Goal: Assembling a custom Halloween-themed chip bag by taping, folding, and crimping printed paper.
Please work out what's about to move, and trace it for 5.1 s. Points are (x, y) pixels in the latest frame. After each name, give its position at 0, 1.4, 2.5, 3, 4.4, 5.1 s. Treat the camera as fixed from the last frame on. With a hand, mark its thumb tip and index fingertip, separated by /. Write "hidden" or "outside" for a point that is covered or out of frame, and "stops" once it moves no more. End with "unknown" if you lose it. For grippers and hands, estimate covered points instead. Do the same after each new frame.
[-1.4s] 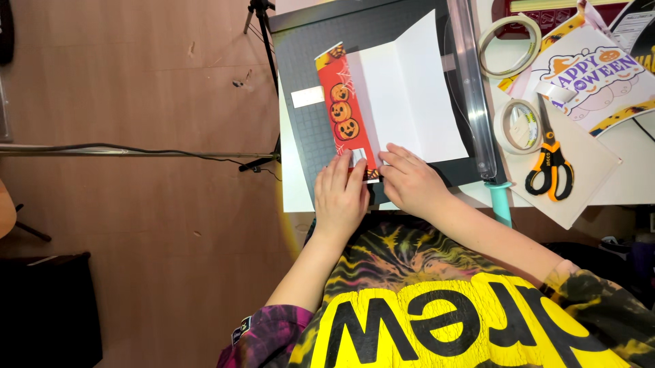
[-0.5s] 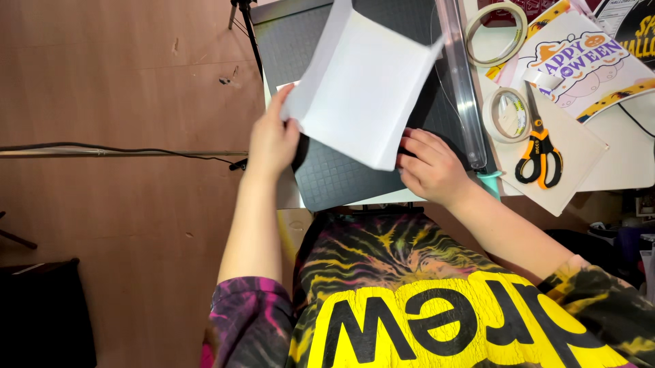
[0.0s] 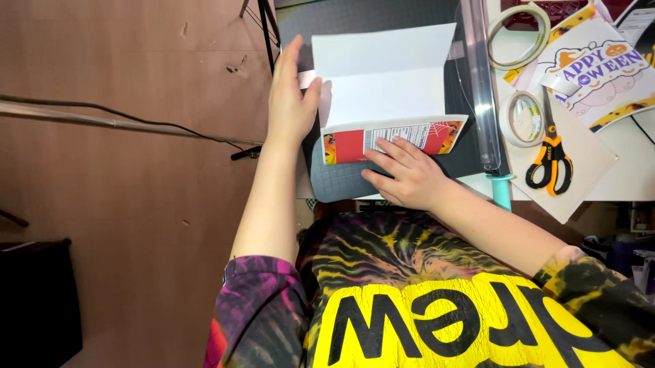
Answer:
red Halloween printed paper wrapper: (386, 97) (390, 93) (389, 94) (387, 93) (384, 95) (371, 111)
white tape backing strip: (394, 122) (390, 107) (391, 106) (393, 106) (384, 108) (374, 130)
left hand: (320, 89)/(302, 44) (381, 162)/(357, 121) (351, 140)/(325, 106) (361, 143)/(334, 108) (332, 137)/(311, 105) (320, 153)/(315, 131)
right hand: (373, 182)/(364, 174) (422, 131)/(440, 97) (424, 132)/(440, 99) (360, 183)/(364, 140) (404, 188)/(425, 156) (403, 178)/(402, 164)

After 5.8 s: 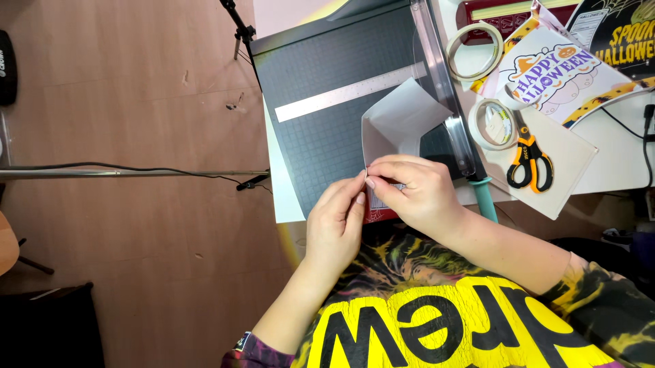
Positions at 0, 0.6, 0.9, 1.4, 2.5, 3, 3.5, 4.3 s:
red Halloween printed paper wrapper: (399, 145) (395, 142) (399, 144) (389, 152) (343, 137) (367, 130) (360, 134) (362, 137)
white tape backing strip: hidden hidden hidden (377, 163) (521, 104) (564, 155) stops
left hand: (361, 195)/(368, 173) (368, 195)/(373, 174) (373, 194)/(376, 174) (338, 183)/(342, 160) (274, 148)/(278, 134) (343, 157)/(311, 129) (353, 156)/(326, 120) (359, 154)/(334, 109)
right hand: (371, 176)/(370, 169) (377, 179)/(374, 172) (382, 172)/(378, 174) (413, 152)/(406, 158) (570, 120)/(563, 117) (512, 96)/(506, 88) (420, 98)/(403, 105) (366, 102)/(361, 76)

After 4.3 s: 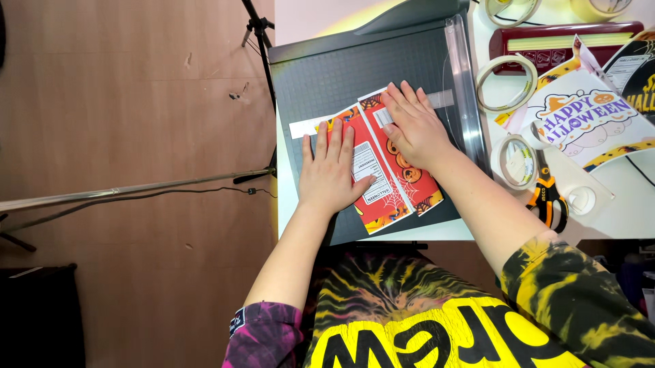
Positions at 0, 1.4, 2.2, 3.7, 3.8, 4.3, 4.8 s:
left hand: (371, 178)/(351, 128) (373, 175)/(355, 123) (374, 174)/(361, 123) (374, 173)/(367, 125) unknown

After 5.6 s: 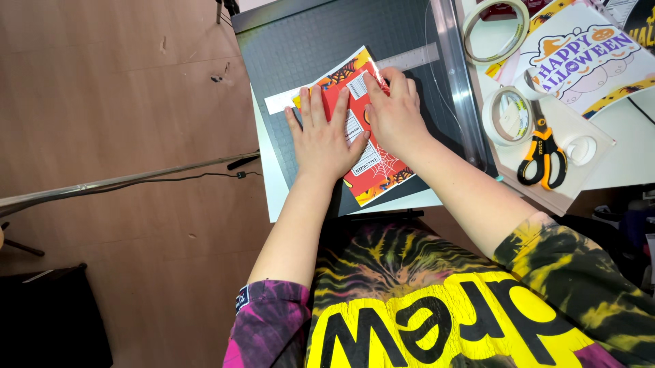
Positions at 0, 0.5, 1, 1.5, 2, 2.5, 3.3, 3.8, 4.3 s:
right hand: (366, 106)/(369, 76) (370, 134)/(373, 91) (381, 167)/(375, 116) (390, 149)/(393, 142) (401, 134)/(406, 134) (410, 131)/(413, 134) (419, 125)/(419, 132) (429, 117)/(419, 125) (364, 115)/(367, 72)

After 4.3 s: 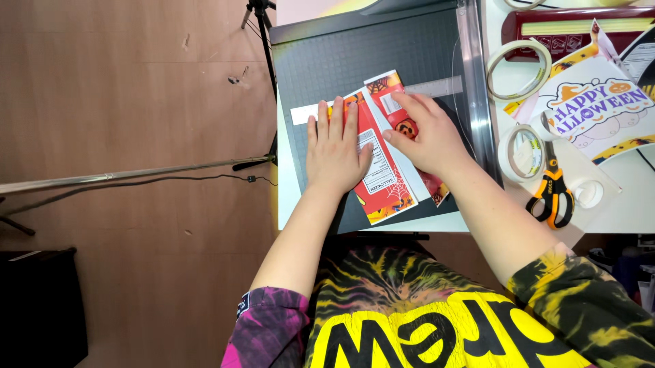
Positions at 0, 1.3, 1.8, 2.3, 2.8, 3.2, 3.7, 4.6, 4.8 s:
right hand: (387, 135)/(394, 94) (376, 131)/(384, 103) (376, 131)/(383, 104) (385, 126)/(390, 103) (379, 130)/(383, 110) (379, 131)/(383, 111) (379, 130)/(382, 111) (392, 136)/(387, 122) (388, 142)/(384, 128)

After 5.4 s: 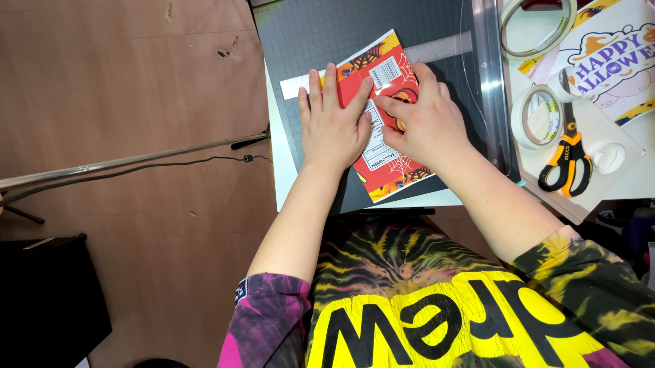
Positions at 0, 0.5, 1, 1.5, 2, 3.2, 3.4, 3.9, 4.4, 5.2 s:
left hand: (367, 111)/(368, 77) (370, 111)/(369, 83) (373, 117)/(369, 83) (376, 118)/(368, 82) (375, 118)/(368, 83) (359, 101)/(360, 80) (351, 101)/(342, 73) (356, 103)/(363, 66) (388, 118)/(368, 75) (384, 64)/(386, 28)
right hand: (384, 129)/(381, 100) (385, 132)/(382, 104) (426, 180)/(416, 166) (435, 175)/(431, 170) (434, 174)/(431, 170) (389, 143)/(386, 118) (376, 118)/(370, 89) (386, 128)/(374, 99) (415, 204)/(407, 175) (418, 206)/(409, 173)

